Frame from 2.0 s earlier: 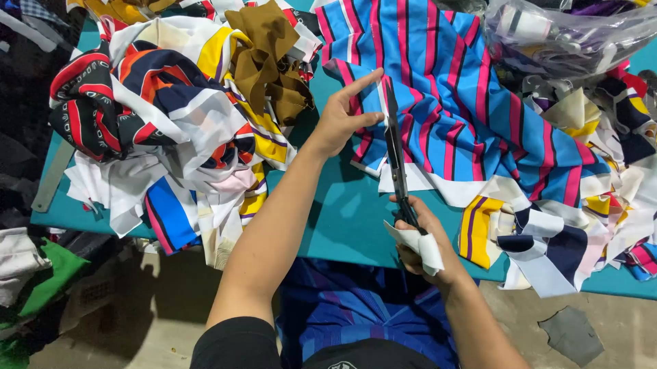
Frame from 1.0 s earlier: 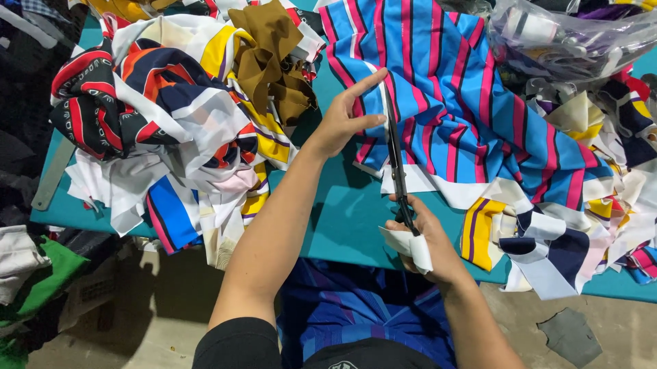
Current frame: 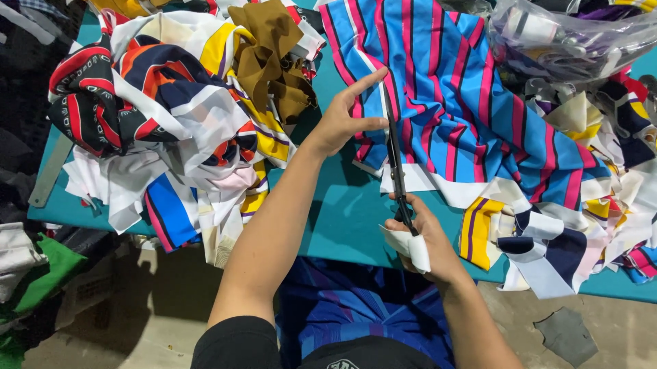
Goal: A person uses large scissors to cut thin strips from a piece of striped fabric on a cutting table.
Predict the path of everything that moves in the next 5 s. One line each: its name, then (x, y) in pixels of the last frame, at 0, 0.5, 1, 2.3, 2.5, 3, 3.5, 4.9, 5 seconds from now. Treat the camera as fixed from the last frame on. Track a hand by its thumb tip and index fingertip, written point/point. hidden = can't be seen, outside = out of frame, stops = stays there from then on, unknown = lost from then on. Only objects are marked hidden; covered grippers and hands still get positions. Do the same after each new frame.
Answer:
large black scissors: (397, 172) (397, 171) (396, 169) (431, 139) (426, 149) (499, 188) (433, 88) (481, 82) (478, 89)
blue and pink striped fabric: (453, 103) (453, 102) (451, 101) (451, 110) (452, 108) (446, 118) (452, 111) (445, 113) (441, 116)
left hand: (385, 123)/(380, 69) (380, 113)/(381, 70) (382, 126)/(377, 69) (363, 82)/(374, 69) (360, 80)/(370, 68) (367, 89)/(380, 73) (376, 109)/(378, 71) (410, 113)/(410, 94) (437, 94)/(426, 59)
right hand: (387, 221)/(386, 197) (393, 221)/(387, 199) (391, 216)/(384, 193) (409, 199)/(443, 148) (406, 200)/(437, 158) (471, 253)/(521, 211) (414, 139)/(447, 93) (440, 127)/(489, 94) (440, 127)/(487, 94)

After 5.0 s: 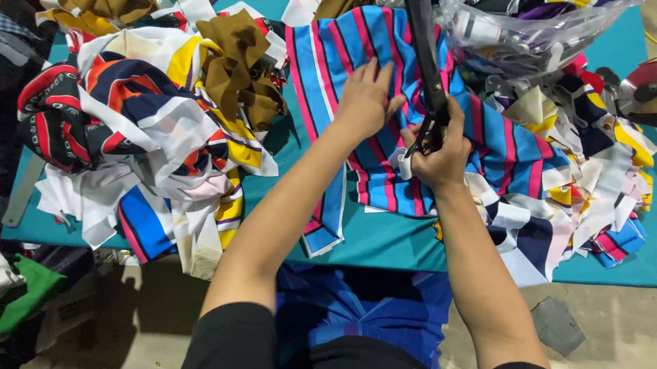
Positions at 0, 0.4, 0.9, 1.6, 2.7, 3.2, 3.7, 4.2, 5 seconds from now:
large black scissors: (435, 90) (423, 90) (421, 89) (433, 89) (389, 106) (390, 107) (409, 109) (385, 182) (363, 189)
left hand: (402, 98)/(390, 64) (367, 68)/(363, 61) (338, 121)/(331, 84) (331, 120)/(301, 123) (331, 121)/(346, 106) (335, 133)/(353, 104) (342, 122)/(347, 99) (340, 129)/(343, 91) (338, 136)/(343, 88)
right hand: (404, 129)/(443, 95) (395, 135)/(433, 93) (393, 133)/(430, 92) (398, 131)/(443, 95) (375, 151)/(400, 109) (374, 153)/(400, 109) (392, 167)/(410, 120) (408, 240)/(399, 206) (377, 240)/(366, 212)

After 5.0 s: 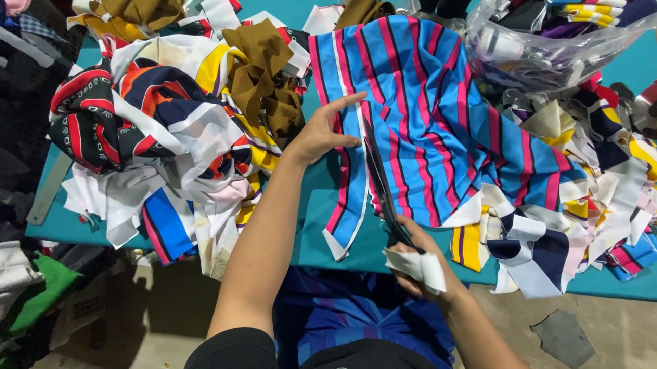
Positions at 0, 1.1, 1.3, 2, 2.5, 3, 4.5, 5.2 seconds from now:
large black scissors: (384, 195) (374, 183) (375, 185) (376, 178) (374, 180) (376, 177) (376, 172) (374, 169)
left hand: (360, 142)/(366, 95) (362, 145)/(358, 86) (361, 125)/(361, 86) (360, 146)/(354, 85) (360, 127)/(358, 85) (361, 140)/(355, 82) (364, 136)/(356, 78) (365, 144)/(356, 83)
right hand: (398, 245)/(385, 218) (367, 223)/(368, 201) (369, 225)/(369, 203) (373, 221)/(368, 200) (368, 222)/(368, 202) (372, 219)/(367, 200) (368, 216)/(370, 195) (360, 210)/(364, 190)

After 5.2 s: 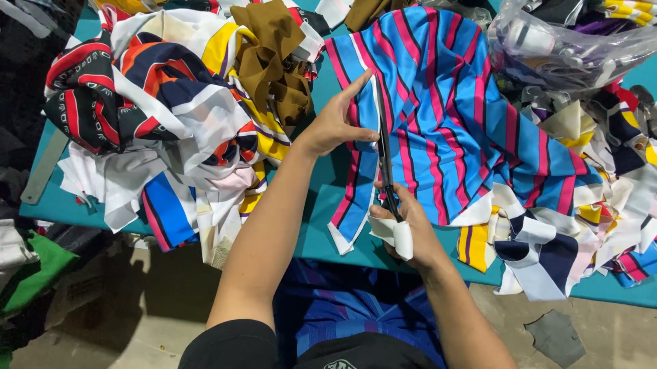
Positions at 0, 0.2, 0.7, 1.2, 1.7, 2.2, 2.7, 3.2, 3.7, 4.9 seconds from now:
large black scissors: (386, 164) (387, 164) (391, 164) (459, 163) (424, 83) (495, 72) (453, 74) (478, 80) (453, 86) (472, 76)
blue and pink striped fabric: (441, 123) (440, 123) (438, 123) (436, 123) (441, 124) (450, 126) (445, 126) (445, 124) (444, 128) (450, 133)
left hand: (378, 138)/(371, 71) (379, 139)/(371, 72) (373, 113)/(370, 68) (358, 95)/(358, 64) (358, 101)/(361, 63) (369, 98)/(367, 70) (380, 136)/(382, 126) (374, 98)/(364, 99) (358, 88)/(353, 91) (365, 91)/(362, 66)
right hand: (369, 207)/(373, 185) (372, 206)/(373, 185) (383, 207)/(382, 187) (432, 223)/(465, 183) (417, 131)/(443, 87) (465, 119)/(512, 81) (431, 119)/(465, 80) (435, 112)/(489, 77) (420, 124)/(458, 82) (436, 114)/(483, 76)

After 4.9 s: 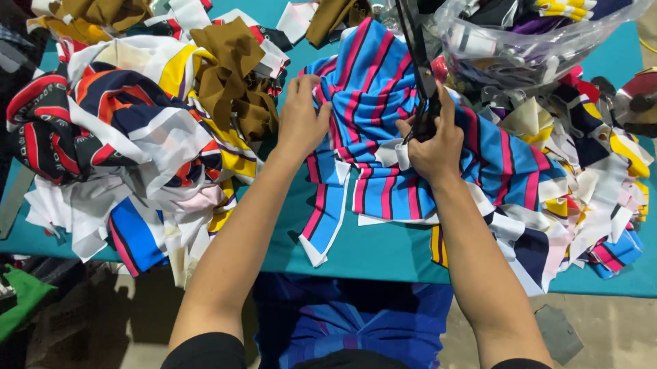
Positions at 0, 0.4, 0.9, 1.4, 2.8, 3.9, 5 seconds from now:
large black scissors: (425, 82) (421, 81) (429, 79) (424, 79) (395, 87) (411, 86) (433, 101)
left hand: (326, 103)/(320, 79) (342, 86)/(346, 85) (337, 81)/(319, 60) (321, 100)/(316, 104) (335, 129)/(348, 116) (331, 131)/(346, 109) (369, 87)/(368, 81)
right hand: (396, 121)/(435, 81) (397, 124)/(434, 82) (398, 120)/(442, 80) (397, 121)/(436, 81) (380, 134)/(407, 90) (390, 135)/(413, 97) (421, 138)/(452, 107)

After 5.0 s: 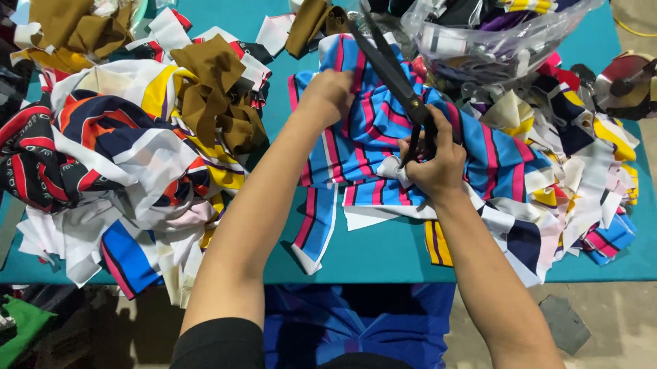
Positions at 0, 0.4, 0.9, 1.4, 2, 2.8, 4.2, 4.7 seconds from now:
large black scissors: (411, 103) (412, 102) (403, 100) (402, 117) (391, 117) (398, 115) (344, 125) (347, 126)
navy and white fabric scrap: (518, 241) (518, 241) (518, 241) (518, 241) (518, 241) (518, 241) (518, 241) (510, 223)
left hand: (350, 94)/(349, 88) (351, 100)/(343, 88) (323, 122)/(321, 109) (315, 132)/(331, 116) (330, 128)/(329, 106) (332, 128)/(348, 118) (329, 114)/(318, 136) (332, 115)/(306, 136)
right hand: (404, 140)/(429, 108) (400, 144)/(430, 102) (397, 145)/(418, 104) (386, 147)/(418, 115) (382, 148)/(407, 118) (391, 167)/(408, 122) (457, 239)/(499, 215) (515, 233)/(518, 208)

